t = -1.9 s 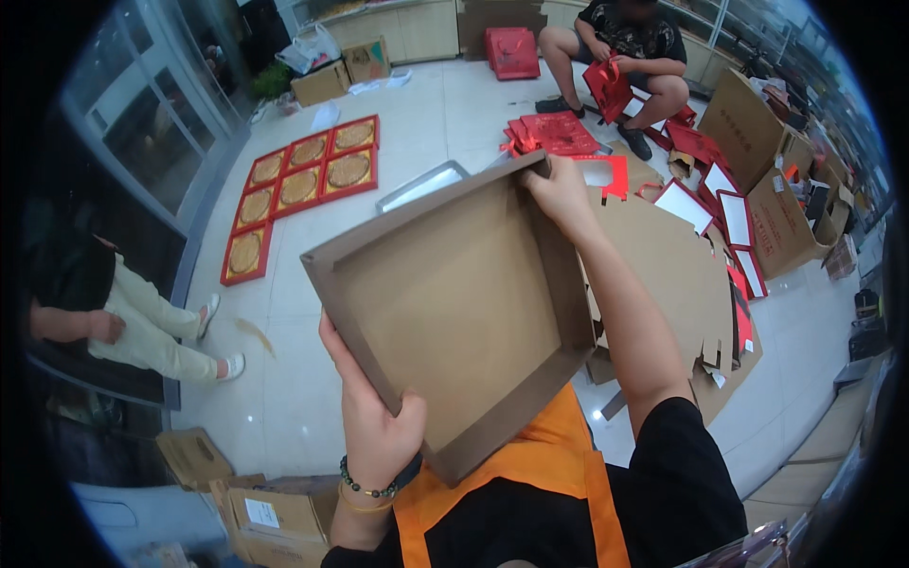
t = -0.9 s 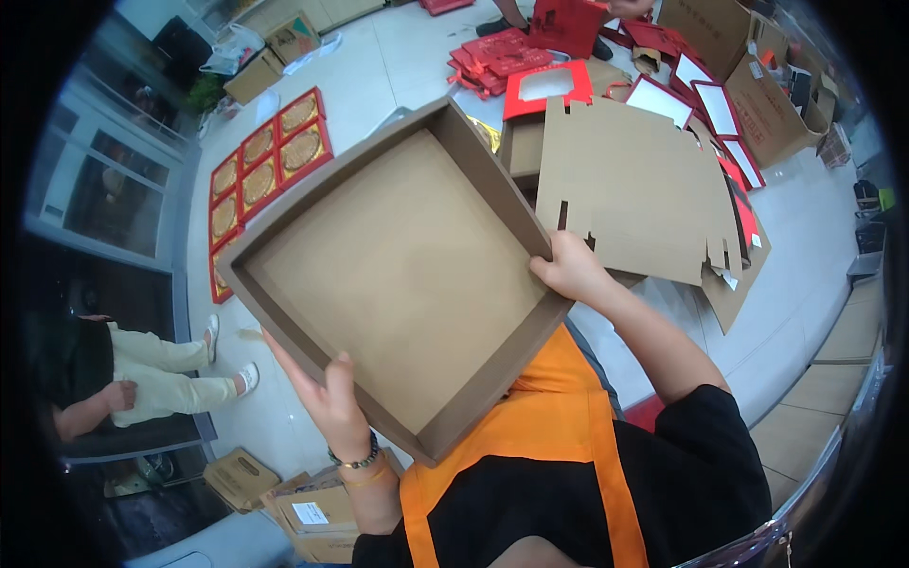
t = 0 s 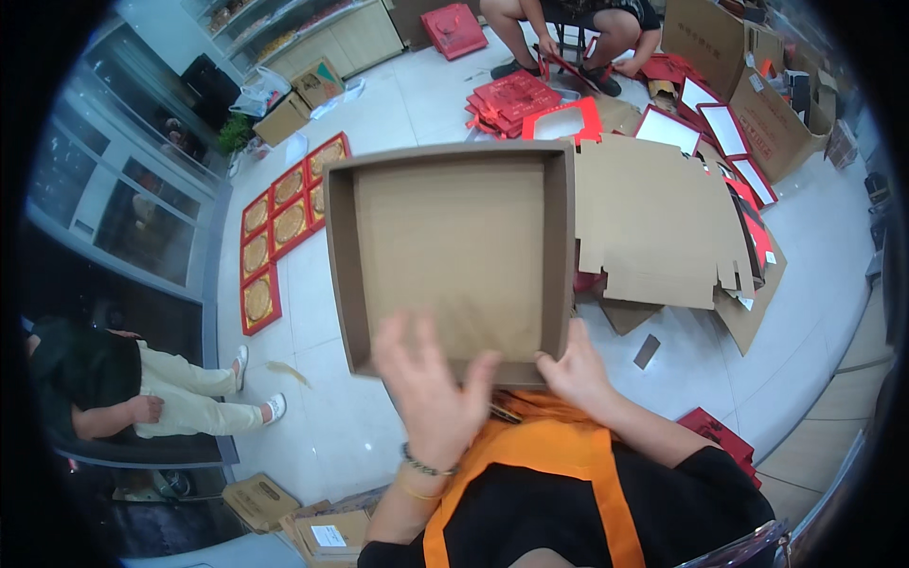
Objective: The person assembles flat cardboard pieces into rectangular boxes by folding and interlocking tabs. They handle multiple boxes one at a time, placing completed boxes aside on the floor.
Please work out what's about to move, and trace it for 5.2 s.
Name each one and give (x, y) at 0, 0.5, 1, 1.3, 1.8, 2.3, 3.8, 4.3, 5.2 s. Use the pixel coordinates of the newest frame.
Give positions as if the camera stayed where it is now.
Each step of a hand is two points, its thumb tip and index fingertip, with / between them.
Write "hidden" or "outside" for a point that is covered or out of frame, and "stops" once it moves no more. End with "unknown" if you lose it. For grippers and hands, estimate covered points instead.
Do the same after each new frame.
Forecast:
brown cardboard tray: (452, 258) (410, 280) (400, 280) (423, 289) (397, 268) (424, 277) (406, 278) (389, 288) (444, 144)
die-cut cardboard sheet folded into a tray: (656, 220) (656, 220) (656, 220) (656, 220) (656, 220) (656, 220) (656, 220) (656, 220) (676, 216)
left hand: (479, 354)/(427, 312) (459, 365)/(459, 340) (441, 367)/(439, 346) (458, 378)/(447, 376) (435, 368)/(401, 353) (434, 377)/(419, 362) (422, 358)/(410, 346) (401, 359)/(386, 349) (415, 250)/(405, 243)
right hand: (540, 357)/(557, 330) (515, 318)/(486, 294) (495, 321)/(489, 306) (513, 322)/(514, 303) (518, 303)/(515, 264) (525, 311)/(507, 288) (526, 424)/(538, 414) (499, 420)/(503, 413) (684, 259)/(679, 258)

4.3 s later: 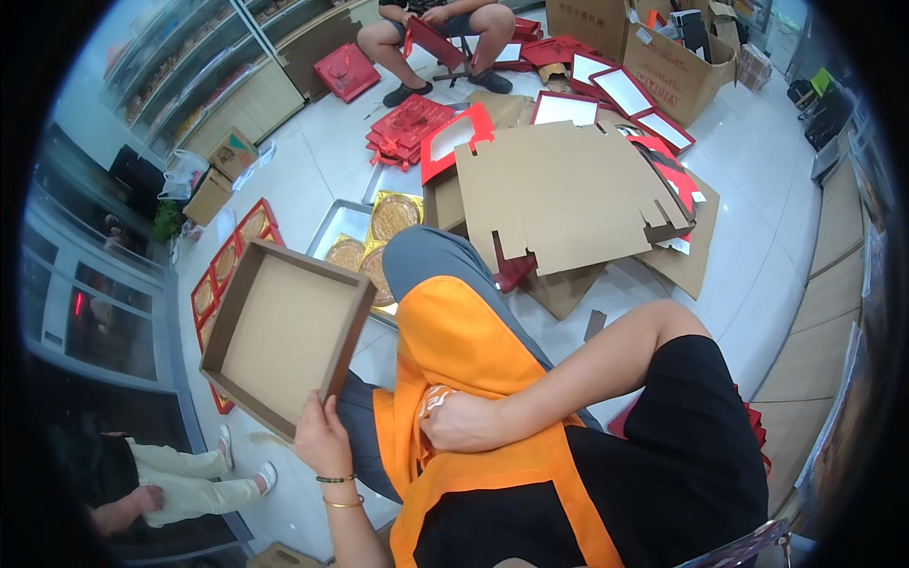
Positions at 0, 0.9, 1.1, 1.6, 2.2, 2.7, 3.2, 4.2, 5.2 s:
brown cardboard tray: (287, 335) (281, 191) (358, 134) (518, 163) (485, 178) stops
die-cut cardboard sheet folded into a tray: (571, 196) (570, 186) (617, 132) (747, 163) (625, 185) (515, 203) (398, 257) (368, 309) (361, 308)
left hand: (330, 400)/(315, 394) (297, 294)/(290, 290) (358, 225)/(347, 225) (538, 214)/(533, 210) (454, 206)/(482, 234) (367, 437)/(444, 401) (272, 381)/(287, 369) (281, 345)/(282, 351) (296, 337)/(277, 337)
right hand: (446, 436)/(449, 428) (596, 221)/(592, 222) (686, 163)/(681, 157) (815, 220)/(803, 177) (716, 141)/(683, 105) (601, 132)/(549, 87) (525, 243)/(504, 244) (442, 231)/(441, 242) (399, 256)/(404, 234)

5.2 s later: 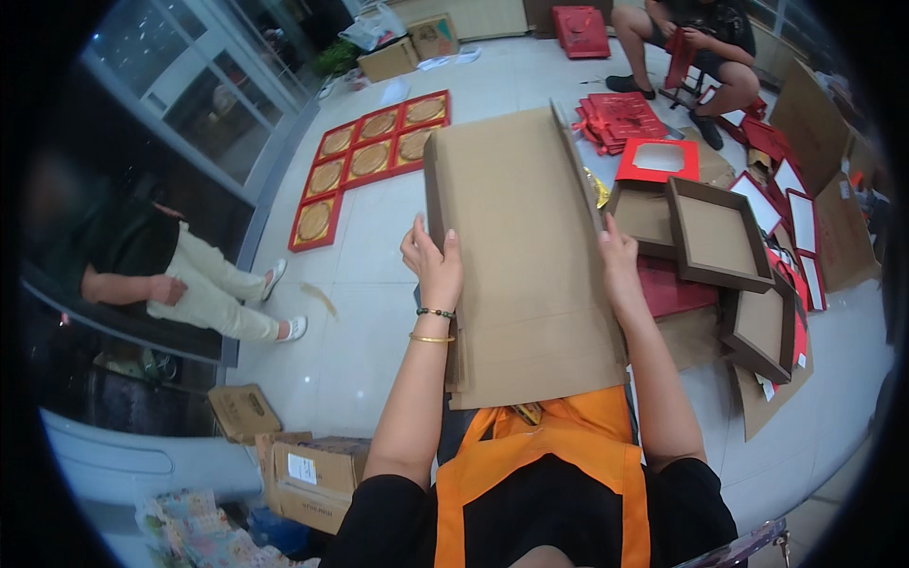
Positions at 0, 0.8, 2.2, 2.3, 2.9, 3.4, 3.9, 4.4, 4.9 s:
die-cut cardboard sheet folded into a tray: (523, 256) (518, 277) (500, 245) (497, 247) (488, 240) (485, 219) (483, 214) (503, 232) (503, 220)
left hand: (449, 242)/(427, 229) (416, 315)/(406, 298) (445, 349)/(453, 318) (447, 350)/(458, 323) (442, 341)/(452, 329) (437, 290)/(390, 278) (432, 282)/(390, 265) (437, 327)/(405, 300) (428, 303)/(385, 277)
right hand: (599, 239)/(609, 221) (636, 297)/(637, 275) (624, 331)/(596, 292) (622, 330)/(594, 298) (621, 332)/(603, 302) (604, 254)/(617, 222) (600, 266)/(597, 251) (602, 315)/(604, 299) (585, 297)/(595, 267)

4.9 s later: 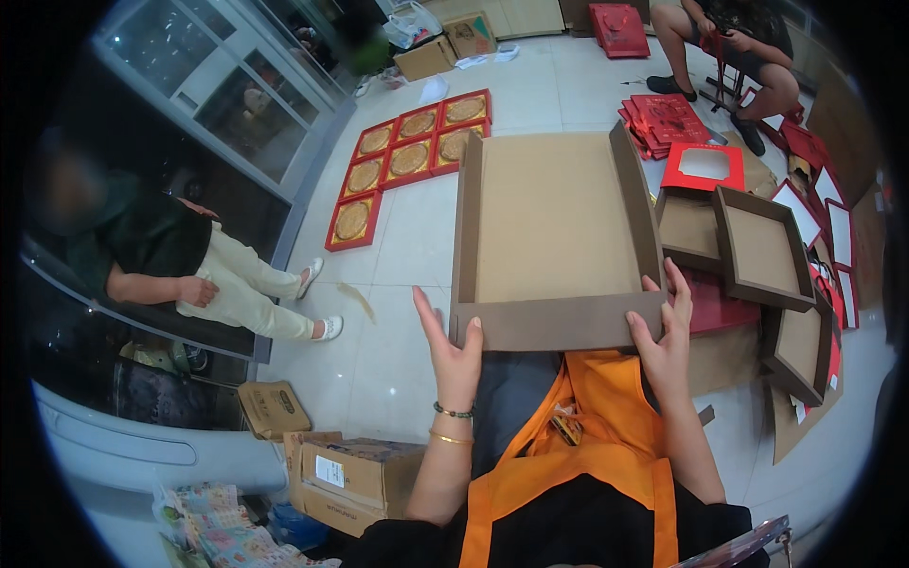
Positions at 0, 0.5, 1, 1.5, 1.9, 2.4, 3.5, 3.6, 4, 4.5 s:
die-cut cardboard sheet folded into a tray: (554, 234) (555, 240) (548, 235) (590, 287) (606, 312) (608, 318) (617, 319) (593, 318) (605, 258) (604, 289)
left hand: (471, 319)/(426, 289) (473, 320)/(462, 298) (459, 295)/(451, 284) (472, 293)/(466, 268) (466, 285)/(466, 270) (483, 296)/(505, 302) (499, 306)/(501, 295) (487, 296)/(489, 285) (518, 349)/(541, 307) (545, 396)/(547, 372)
right hand: (634, 320)/(645, 288) (629, 323)/(632, 309) (599, 344)/(585, 304) (491, 355)/(497, 306) (462, 337)/(465, 272) (486, 313)/(489, 256) (556, 381)/(552, 335) (629, 281)/(629, 220) (682, 208)/(694, 203) (717, 294)/(697, 253)

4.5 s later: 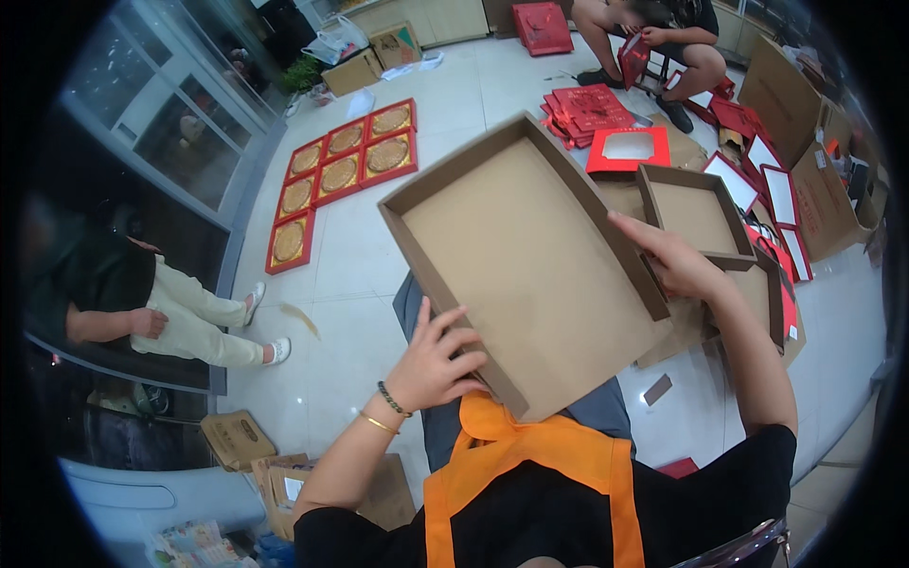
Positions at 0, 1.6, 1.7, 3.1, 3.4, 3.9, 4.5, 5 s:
die-cut cardboard sheet folded into a tray: (523, 270) (482, 263) (482, 263) (512, 264) (513, 247) (446, 180) (356, 182) (406, 185)
left hand: (481, 380)/(478, 356) (440, 368)/(453, 343) (442, 363)/(451, 340) (471, 367)/(456, 338) (473, 348)/(463, 309) (388, 231)/(397, 235) (325, 244)/(327, 243) (378, 220)/(377, 224)
right hand: (641, 261)/(613, 224) (614, 316)/(606, 302) (612, 311)/(606, 298) (599, 341)/(600, 307) (598, 329)/(592, 299) (433, 272)/(435, 258) (678, 252)/(669, 271) (686, 255)/(683, 253)

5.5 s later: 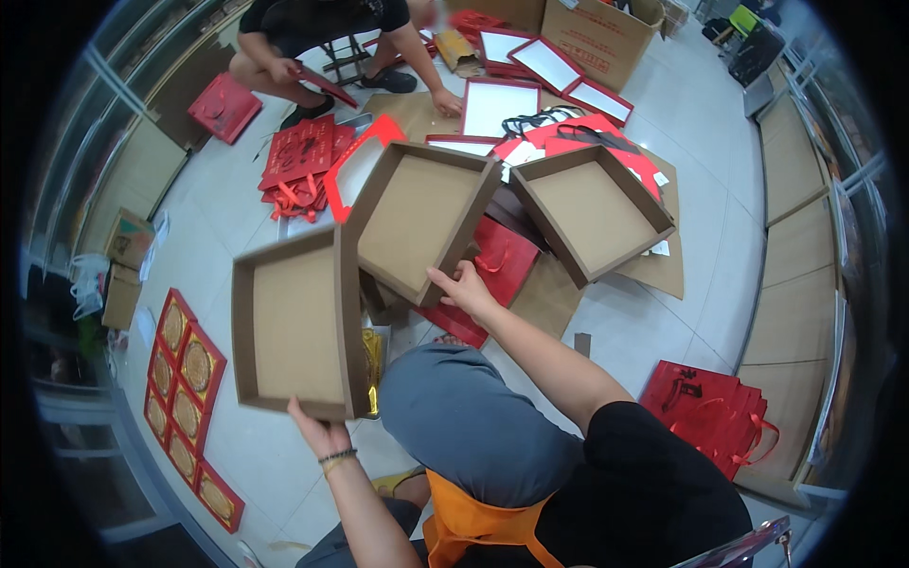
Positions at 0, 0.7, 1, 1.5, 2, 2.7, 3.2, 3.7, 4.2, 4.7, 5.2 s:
brown cardboard tray: (420, 220) (447, 210) hidden hidden hidden hidden hidden hidden hidden hidden hidden
die-cut cardboard sheet folded into a tray: (301, 324) (371, 230) (365, 238) (358, 277) (340, 278) (318, 297) (273, 311) (153, 474) (258, 545) (258, 545) hidden
brown cardboard tray: (592, 210) (592, 200) (513, 142) (409, 187) (415, 204) (400, 224) (353, 235) outside outside stops
dark brown box insert with white underside: hidden (508, 204) (508, 204) (508, 204) (508, 204) (507, 202) (524, 134) (697, 4) outside outside outside
left hand: (288, 395)/(300, 380) (361, 289)/(370, 290) (348, 278)/(355, 282) (352, 277)/(348, 277) (367, 285)/(351, 280) (350, 307)/(330, 303) (304, 309)/(299, 304) (203, 475)/(188, 446) (313, 550)/(301, 528) outside/(270, 549) outside/(275, 565)
right hand: (431, 268)/(451, 268) (605, 260)/(597, 258) (517, 256)/(526, 231) (424, 265)/(445, 245) (497, 238)/(520, 220) (527, 228)/(530, 227) (568, 146)/(567, 145) (769, 155)/(763, 118) (491, 559)/outside (514, 554)/outside outside/(478, 566)

